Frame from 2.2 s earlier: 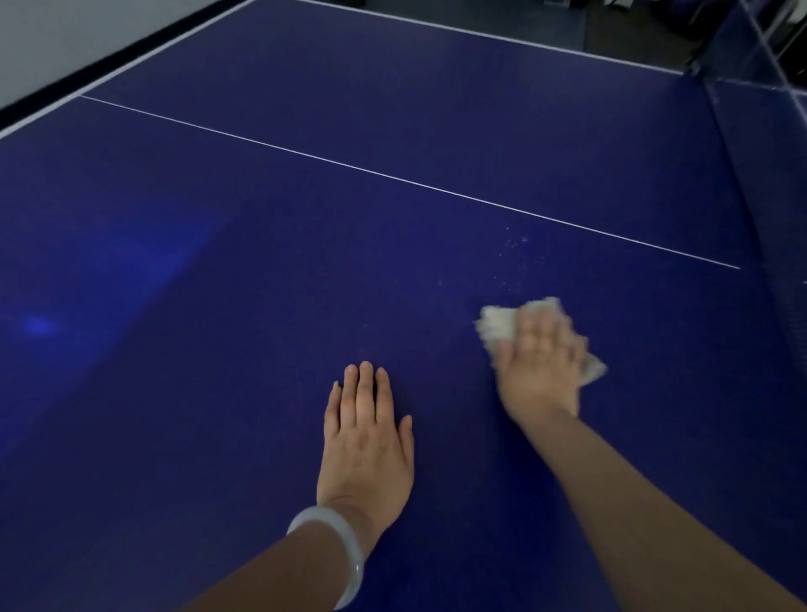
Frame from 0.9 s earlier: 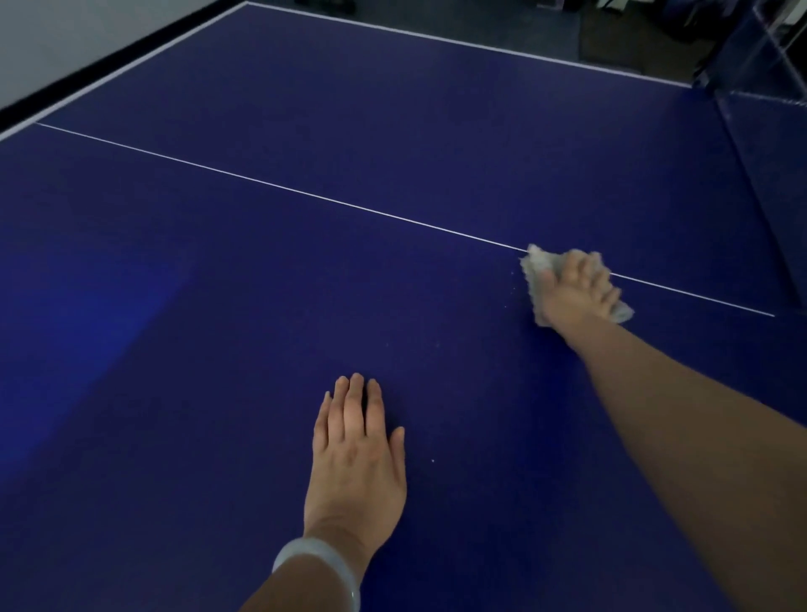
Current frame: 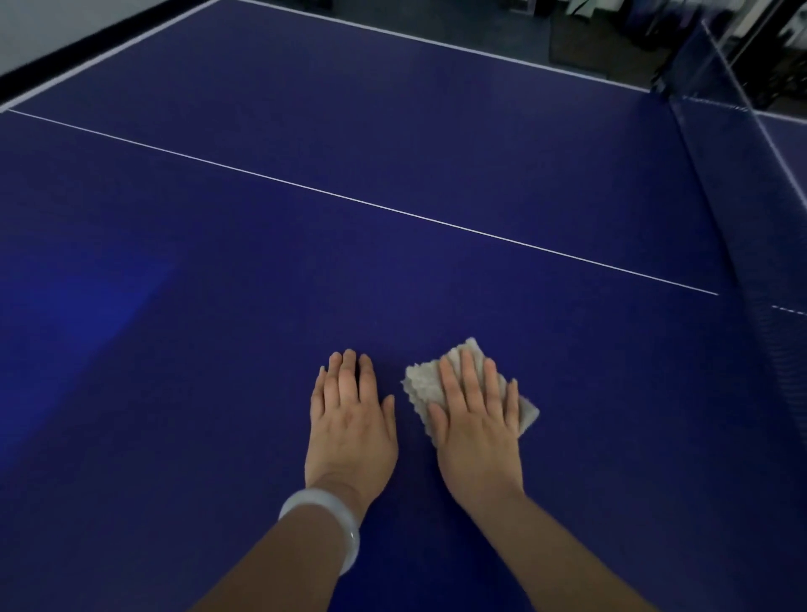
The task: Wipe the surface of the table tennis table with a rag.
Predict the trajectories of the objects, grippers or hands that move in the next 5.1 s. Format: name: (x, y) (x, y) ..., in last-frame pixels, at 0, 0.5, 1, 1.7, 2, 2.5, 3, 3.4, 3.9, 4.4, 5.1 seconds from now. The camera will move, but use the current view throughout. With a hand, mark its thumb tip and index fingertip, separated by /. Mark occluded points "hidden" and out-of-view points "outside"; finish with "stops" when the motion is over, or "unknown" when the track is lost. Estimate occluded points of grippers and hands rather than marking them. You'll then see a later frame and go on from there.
light gray rag: (467, 392) (485, 409) (327, 457) (419, 361) (471, 384) (443, 330) (458, 367) (313, 419) (301, 576) (319, 505) outside
left hand: (383, 397)/(356, 368) (249, 416)/(236, 383) (178, 433)/(172, 384) (184, 436)/(172, 396) (186, 437)/(173, 396) (184, 435)/(174, 397) (183, 433)/(173, 391) (185, 434)/(172, 387) (39, 600)/(41, 521) (21, 604)/(31, 514) (42, 599)/(33, 523)
right hand: (440, 401)/(451, 361) (460, 409)/(474, 367) (298, 478)/(310, 428) (399, 386)/(397, 351) (439, 375)/(470, 354) (407, 311)/(442, 293) (421, 354)/(456, 327) (279, 432)/(291, 378) (247, 606)/(292, 528) (278, 515)/(314, 448) outside/(481, 581)

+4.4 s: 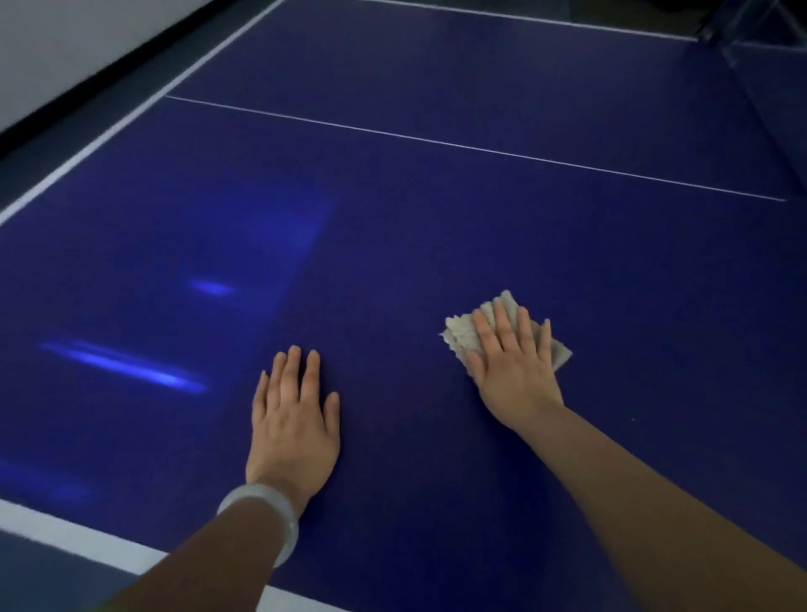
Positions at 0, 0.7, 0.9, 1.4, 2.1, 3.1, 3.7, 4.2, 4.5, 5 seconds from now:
light gray rag: (502, 341) (633, 430) (710, 528) (659, 574) outside outside (492, 579) (513, 601) (384, 598) outside
left hand: (330, 390)/(307, 349) (333, 396)/(307, 356) (331, 396)/(307, 358) (332, 399)/(308, 358) (559, 538)/(544, 470) (533, 513)/(542, 459) (305, 486)/(282, 416) (313, 509)/(291, 422) stops
right hand: (476, 345)/(487, 307) (603, 423)/(628, 388) (670, 490)/(722, 483) (619, 560)/(649, 503) outside/(780, 600) (694, 570)/(740, 535) (454, 581)/(486, 520) (481, 569)/(527, 534) outside/(365, 544) outside

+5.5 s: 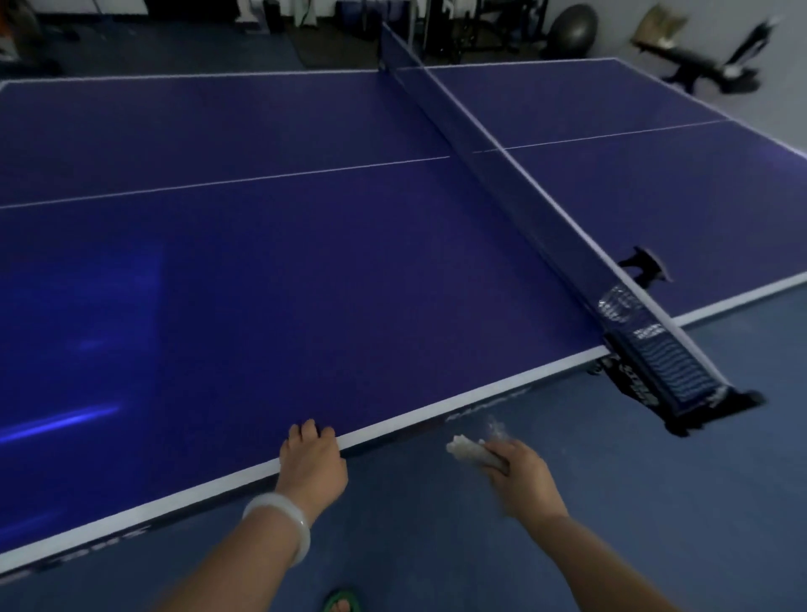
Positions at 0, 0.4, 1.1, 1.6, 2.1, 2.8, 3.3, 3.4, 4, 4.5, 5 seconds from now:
light gray rag: (480, 461) (739, 554) outside outside (754, 302) (680, 268) (755, 261) (789, 262) outside outside outside
clear spray bottle with dark nozzle: (627, 293) (627, 293) (627, 293) (627, 293) (627, 293) (625, 274) (692, 265) (720, 267) outside outside outside
left hand: (341, 453)/(327, 429) (615, 497)/(596, 485) outside (803, 340)/(774, 330) (708, 321)/(679, 319) (648, 266)/(645, 264) (718, 255)/(708, 261) (749, 258)/(738, 265) outside outside outside
right hand: (485, 469)/(479, 450) (727, 558)/(737, 559) outside outside (758, 310)/(749, 306) (679, 266)/(670, 264) (754, 263)/(755, 263) (786, 265)/(790, 267) outside outside outside

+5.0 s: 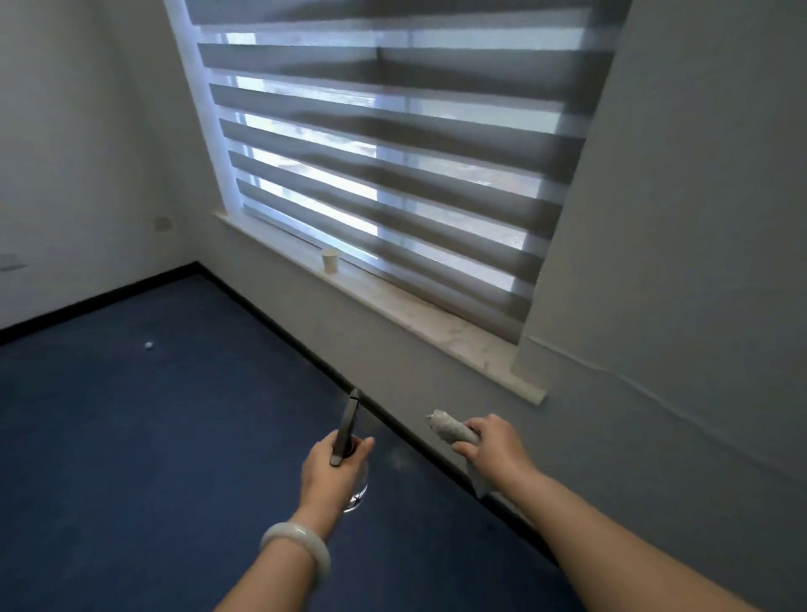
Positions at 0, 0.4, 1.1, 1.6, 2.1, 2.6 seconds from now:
light gray rag: (459, 439) (489, 372) (478, 334) (477, 346) (488, 347) (487, 341)
clear spray bottle with dark nozzle: (349, 454) (408, 364) (435, 314) (450, 319) (465, 321) (466, 328)
left hand: (372, 443)/(364, 454) (427, 353)/(420, 361) (449, 308)/(439, 312) (462, 314)/(454, 315) (480, 315)/(473, 317) (470, 325)/(458, 315)
right hand: (452, 447)/(457, 435) (481, 372)/(486, 369) (472, 335)/(479, 336) (473, 349)/(483, 342) (484, 354)/(501, 340) (486, 347)/(501, 336)

